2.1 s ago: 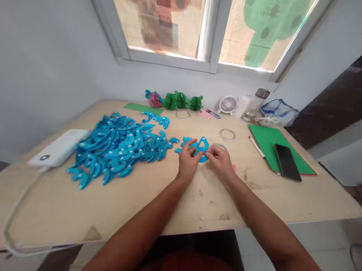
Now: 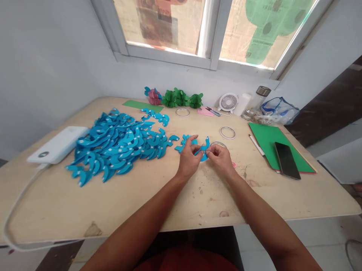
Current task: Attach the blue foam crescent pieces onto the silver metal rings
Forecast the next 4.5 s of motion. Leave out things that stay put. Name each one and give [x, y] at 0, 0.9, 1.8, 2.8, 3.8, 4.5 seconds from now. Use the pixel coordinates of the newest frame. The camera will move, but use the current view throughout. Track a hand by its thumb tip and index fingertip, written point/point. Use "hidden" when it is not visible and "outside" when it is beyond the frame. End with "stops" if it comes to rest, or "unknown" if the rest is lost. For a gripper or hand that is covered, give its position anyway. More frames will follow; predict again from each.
blue crescent piece chain: [204, 149] [204, 149] [203, 148] [207, 147] [210, 157] [192, 143]
left hand: [203, 152]/[199, 136] [202, 152]/[196, 138] [202, 152]/[195, 140] [202, 145]/[202, 144] [212, 156]/[209, 160] [191, 145]/[190, 146]
right hand: [206, 153]/[207, 154] [206, 153]/[206, 154] [207, 151]/[205, 151] [208, 150]/[210, 152] [213, 145]/[212, 148] [218, 142]/[215, 143]

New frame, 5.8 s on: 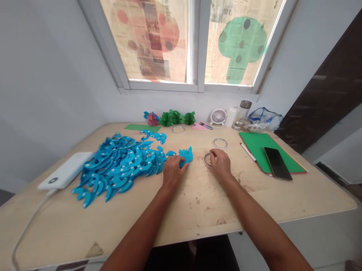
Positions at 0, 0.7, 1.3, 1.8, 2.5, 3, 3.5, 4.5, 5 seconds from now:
pink thread snips: [221, 168] [221, 168] [217, 167] [230, 154] [228, 152] [223, 151] [222, 146] [212, 150] [212, 151]
left hand: [186, 164]/[186, 164] [202, 171]/[204, 170] [208, 168]/[209, 167] [212, 169]/[214, 169] [212, 167]/[214, 164] [213, 163]/[215, 156] [211, 162]/[215, 156] stops
right hand: [212, 156]/[209, 153] [221, 155]/[220, 156] [216, 169]/[217, 167] [226, 155]/[226, 157] [223, 153]/[228, 158] [219, 156]/[221, 159] [225, 151]/[221, 155] [219, 153]/[215, 161] [218, 153]/[216, 162]

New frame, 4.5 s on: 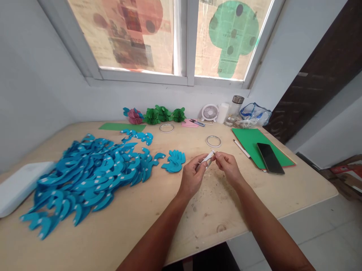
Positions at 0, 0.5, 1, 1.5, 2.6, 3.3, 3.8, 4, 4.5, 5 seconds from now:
right hand: [216, 153]/[212, 162] [215, 154]/[212, 163] [215, 153]/[213, 163] [216, 153]/[212, 161] [213, 156]/[211, 162] [210, 159]/[210, 164] stops

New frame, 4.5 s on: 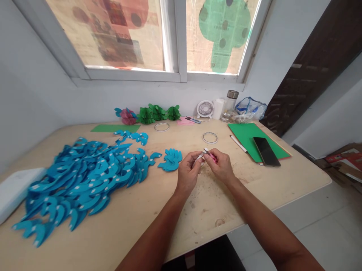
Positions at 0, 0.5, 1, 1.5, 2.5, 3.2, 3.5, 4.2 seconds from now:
left hand: [204, 159]/[204, 154] [204, 158]/[204, 154] [204, 159]/[204, 154] [205, 160]/[204, 153] [201, 156]/[200, 153] [204, 160]/[203, 154] [204, 159]/[204, 154] [209, 165]/[211, 155]

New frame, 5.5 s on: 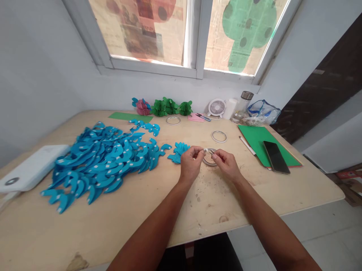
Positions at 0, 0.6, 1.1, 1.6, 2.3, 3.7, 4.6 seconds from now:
pink thread snips: [213, 153] [215, 161] [221, 164] stops
small white piece of tape: [205, 151] [206, 150] [210, 154] [211, 154] [209, 153] [207, 150] [210, 155]
left hand: [204, 152]/[205, 153] [204, 151]/[205, 152] [208, 154]/[209, 155] [208, 155]/[210, 157] [207, 154]/[207, 155] [206, 153]/[206, 153] [211, 155]/[209, 156]
right hand: [212, 156]/[213, 161] [211, 162]/[214, 164] [216, 153]/[213, 154] [214, 154]/[214, 156] [214, 154]/[215, 156] [214, 157]/[216, 147] [214, 157]/[216, 143]

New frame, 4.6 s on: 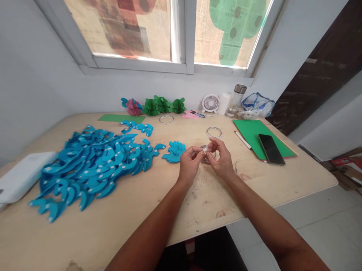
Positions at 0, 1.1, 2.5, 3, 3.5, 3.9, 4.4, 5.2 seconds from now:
blue crescent piece chain: hidden hidden [196, 159] [198, 162] [198, 160] [197, 162] [197, 164] [194, 168]
left hand: [205, 152]/[204, 153] [205, 153]/[205, 154] [190, 162]/[193, 150] [190, 163]/[193, 152] [198, 160]/[195, 151] [200, 161]/[197, 152] [201, 160]/[198, 152] [199, 155]/[199, 155]

